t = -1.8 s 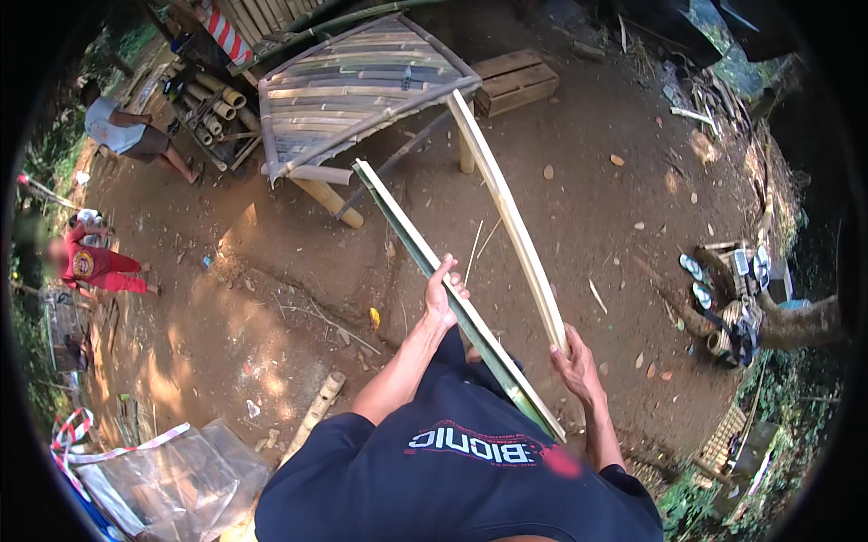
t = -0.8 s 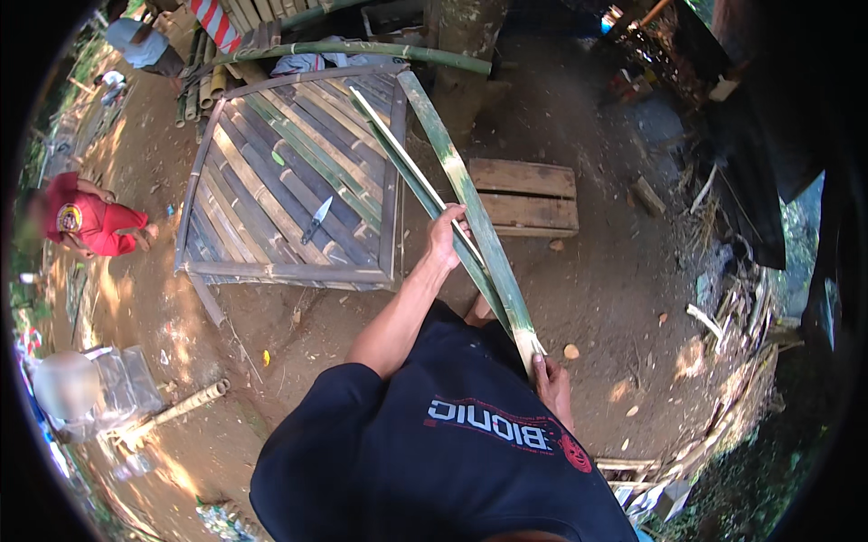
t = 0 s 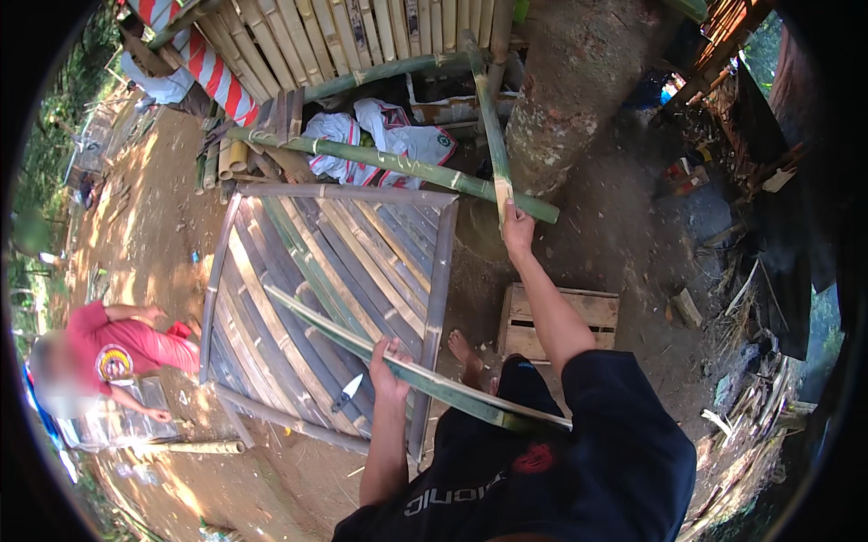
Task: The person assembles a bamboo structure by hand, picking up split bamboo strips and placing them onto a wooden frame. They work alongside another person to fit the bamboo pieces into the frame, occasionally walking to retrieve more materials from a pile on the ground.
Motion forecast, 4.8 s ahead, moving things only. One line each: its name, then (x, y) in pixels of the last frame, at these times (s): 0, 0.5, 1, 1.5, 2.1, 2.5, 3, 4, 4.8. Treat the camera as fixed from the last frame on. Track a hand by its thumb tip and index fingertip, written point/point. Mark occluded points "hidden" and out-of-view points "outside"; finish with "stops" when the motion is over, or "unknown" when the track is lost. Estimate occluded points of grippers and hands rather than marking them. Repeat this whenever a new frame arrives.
green bamboo strip with a pale shaved end: (491, 129) (483, 119) (485, 120) (486, 116) (480, 116) (481, 109) (485, 113) (486, 127) (486, 127)
green split bamboo strip: (400, 369) (375, 361) (392, 339) (392, 340) (403, 274) (364, 309) (356, 337) (389, 258) (462, 134)
green split bamboo strip: (403, 363) (376, 361) (391, 345) (392, 342) (399, 277) (363, 317) (356, 349) (381, 278) (368, 301)
left hand: (385, 340)/(386, 341) (353, 353)/(358, 356) (362, 333)/(368, 339) (352, 330)/(366, 337) (370, 256)/(386, 260) (332, 303)/(347, 303) (323, 338)/(339, 337) (363, 257)/(374, 254) (334, 277)/(337, 274)
right hand: (510, 203)/(505, 219) (495, 189)/(491, 191) (493, 197)/(493, 201) (491, 196)/(487, 207) (498, 305)/(496, 304) (472, 181)/(494, 178) (484, 177)/(499, 177) (501, 327)/(502, 340) (475, 230)/(473, 244)

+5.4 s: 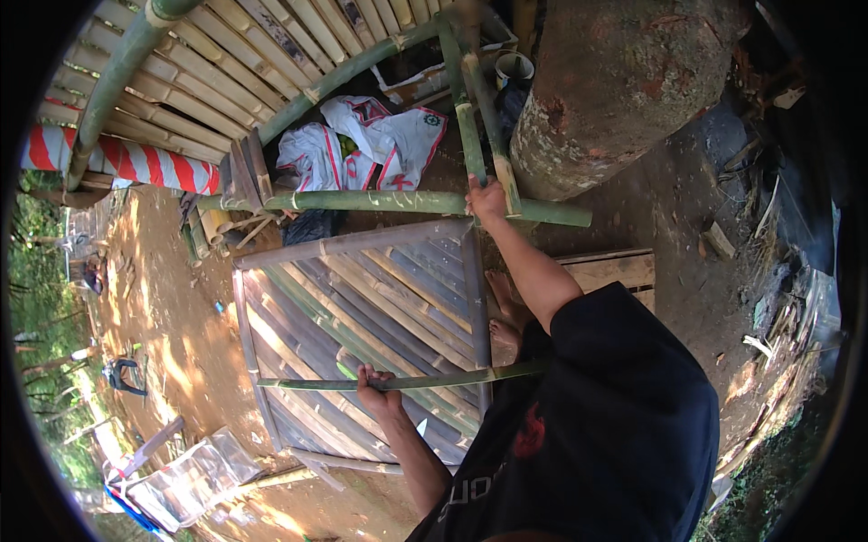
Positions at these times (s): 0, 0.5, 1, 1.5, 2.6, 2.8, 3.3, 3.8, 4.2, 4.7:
green split bamboo strip: (464, 115) (478, 141) (478, 141) (478, 141) (473, 114) stops
green split bamboo strip: (393, 383) (406, 380) (406, 379) (395, 361) (388, 364) stops
left hand: (359, 370)/(361, 366) (372, 366)/(374, 362) (368, 369)/(374, 368) (356, 339)/(349, 344) (495, 213)/(493, 219) stops
right hand: (472, 173)/(475, 185) (482, 182)/(498, 162) (509, 209)/(514, 200) (545, 265)/(544, 267) (511, 211)/(522, 222) (512, 210)/(524, 221) (513, 214)/(520, 227) (509, 216)/(511, 228) (510, 215)/(513, 229) unknown

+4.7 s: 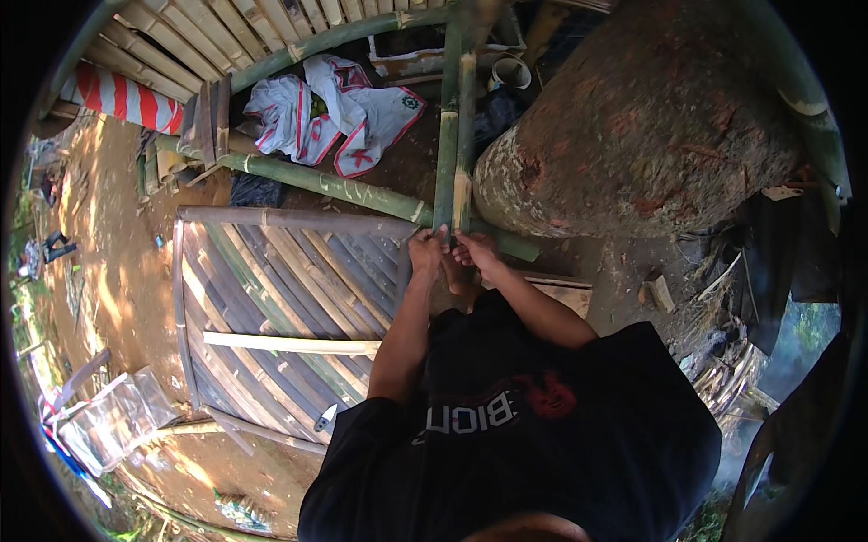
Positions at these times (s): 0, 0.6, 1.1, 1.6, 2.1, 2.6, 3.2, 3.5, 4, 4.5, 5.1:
green split bamboo strip: (448, 129) (448, 127) (450, 125) (454, 119) (456, 124) (464, 136) (454, 123) stops
green split bamboo strip: (309, 346) (309, 346) (309, 346) (309, 346) (309, 346) (309, 346) (313, 346) (310, 352) (329, 360) (435, 368) (358, 227)
left hand: (444, 226)/(443, 233) (445, 223)/(444, 231) (445, 226)/(445, 233) (451, 227)/(444, 240) (455, 228)/(446, 240) (376, 307)/(360, 319) (352, 349)/(347, 347) (348, 353)/(346, 347) (322, 361)/(311, 354) (348, 390)/(331, 382) (364, 302)/(368, 294)

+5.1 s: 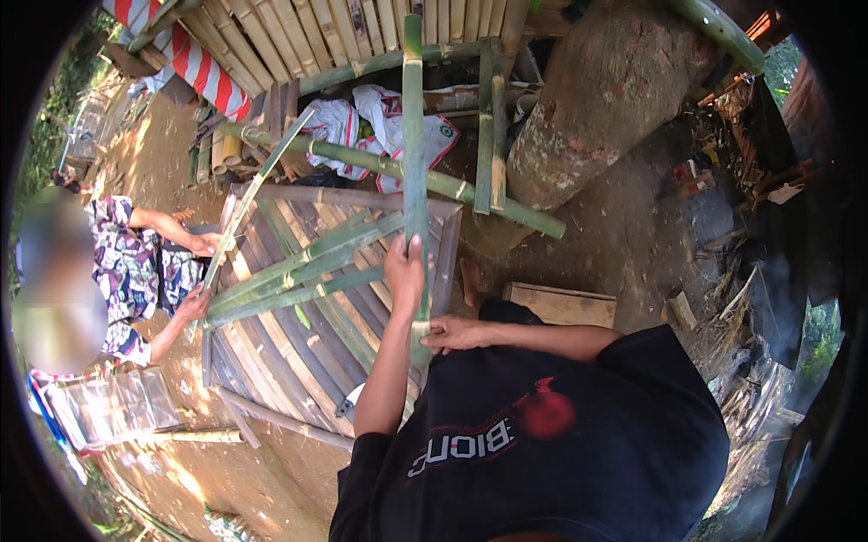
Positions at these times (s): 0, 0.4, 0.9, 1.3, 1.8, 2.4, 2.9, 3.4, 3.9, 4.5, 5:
green split bamboo strip: (414, 183) (455, 142) (464, 130) (471, 135) stops
grey-green split bamboo strip: (251, 194) (251, 194) (251, 194) (251, 194) (251, 194) (251, 194) (413, 116) (439, 99) (451, 88) (452, 88) (448, 100)
left hand: (417, 237)/(420, 235) (451, 162)/(457, 158) (461, 146)/(465, 142) (461, 175)/(458, 171) (465, 187)/(461, 187) (468, 187)/(460, 177) (373, 194)/(370, 188) (435, 205)/(432, 206) (453, 208)/(452, 203) stops
right hand: (422, 343)/(426, 341) (440, 244)/(442, 240) (447, 205)/(449, 203) (462, 207)/(463, 210) (474, 221)/(475, 218) (475, 229)/(476, 212) (478, 216)/(476, 210) (464, 179)/(462, 178) (461, 168)/(467, 159) (455, 169)/(465, 147) (455, 176)/(464, 151)

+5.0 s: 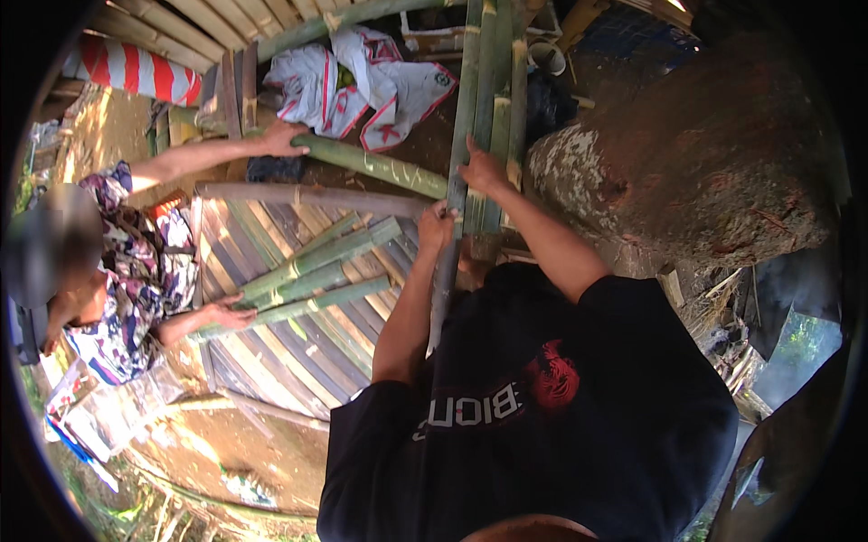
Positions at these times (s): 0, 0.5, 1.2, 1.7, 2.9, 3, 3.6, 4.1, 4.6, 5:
narrow green split bamboo strip: (292, 309) (292, 309) (292, 309) (292, 309) (292, 309) (292, 309) (292, 309) (292, 309) (421, 121) (424, 115)
left hand: (453, 214)/(454, 207) (455, 211)/(454, 203) (445, 237)/(444, 235) (448, 244)/(446, 239) (455, 234)/(454, 233) (456, 234)/(456, 233) (452, 228)/(454, 231) (456, 230)/(454, 229) (392, 238)/(381, 233) (389, 225)/(389, 232)
right hand: (459, 171)/(472, 137) (461, 167)/(473, 133) (511, 241)/(519, 213) (507, 248)/(518, 210) (508, 215)/(502, 224) (507, 216)/(502, 225) (508, 217)/(503, 225) (510, 217)/(505, 226) (510, 230)/(506, 235) (499, 226)/(497, 230)

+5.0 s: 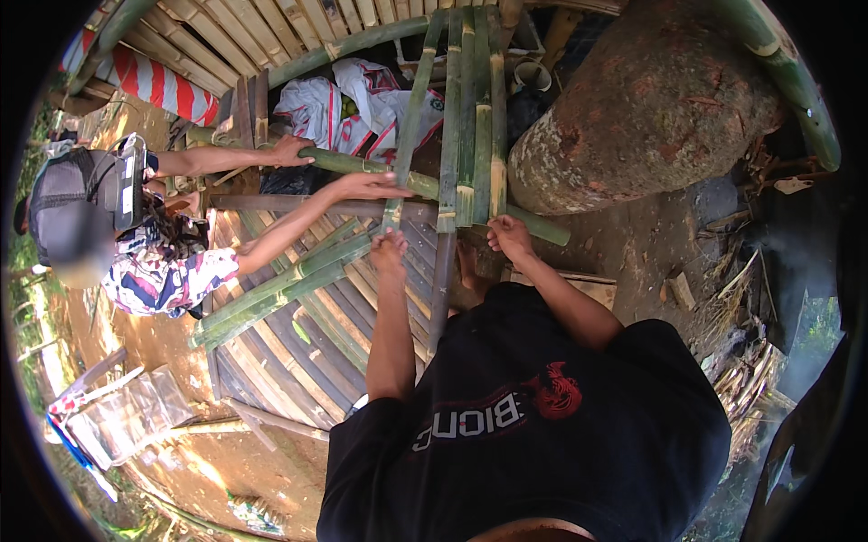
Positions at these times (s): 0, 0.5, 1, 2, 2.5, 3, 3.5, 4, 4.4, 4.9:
green bamboo strip with a pale shaved end: (498, 115) (500, 115) (499, 115) (499, 120) (501, 124) (499, 121) (501, 122) (506, 123) (489, 134) (489, 134)
narrow green split bamboo strip: (412, 118) (436, 123) (436, 117) (432, 130) stops
green split bamboo strip: (298, 287) (298, 287) (298, 287) (298, 287) (298, 287) (298, 287) (298, 287) (298, 287) (298, 287) (272, 323)
left hand: (389, 227)/(389, 235) (429, 238)/(427, 247) (428, 232)/(429, 240) (429, 229)/(428, 237) (429, 227)/(428, 235) (429, 228)/(426, 235) (430, 226)/(428, 231) (404, 262)/(410, 263) (342, 261)/(350, 261) (358, 297)/(364, 298)
right hand: (491, 221)/(490, 225) (489, 218)/(486, 222) (485, 211)/(483, 217) (497, 214)/(494, 217) (508, 222)/(504, 230) (500, 214)/(495, 225) (499, 212)/(495, 224) (498, 211)/(493, 222) (517, 245)/(515, 247) (473, 251)/(471, 254)

